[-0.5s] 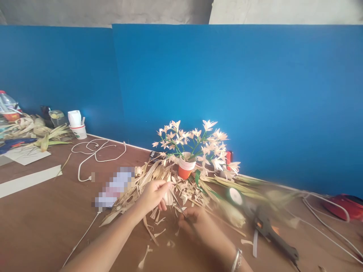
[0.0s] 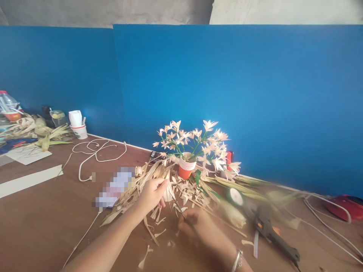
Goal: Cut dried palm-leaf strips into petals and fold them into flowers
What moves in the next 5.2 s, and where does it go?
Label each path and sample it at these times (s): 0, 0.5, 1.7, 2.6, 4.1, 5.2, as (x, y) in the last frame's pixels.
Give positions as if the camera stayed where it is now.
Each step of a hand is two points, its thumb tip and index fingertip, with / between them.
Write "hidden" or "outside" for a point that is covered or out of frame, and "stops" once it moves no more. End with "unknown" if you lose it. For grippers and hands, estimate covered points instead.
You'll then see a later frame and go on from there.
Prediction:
pale folded palm-leaf piece: (168, 191) (170, 190) (169, 188) (171, 189) (166, 183) (168, 190)
left hand: (171, 181)/(167, 192) (171, 180)/(168, 191) (171, 179)/(169, 185) (173, 182)/(169, 185) (168, 178)/(166, 184) (174, 184)/(172, 187)

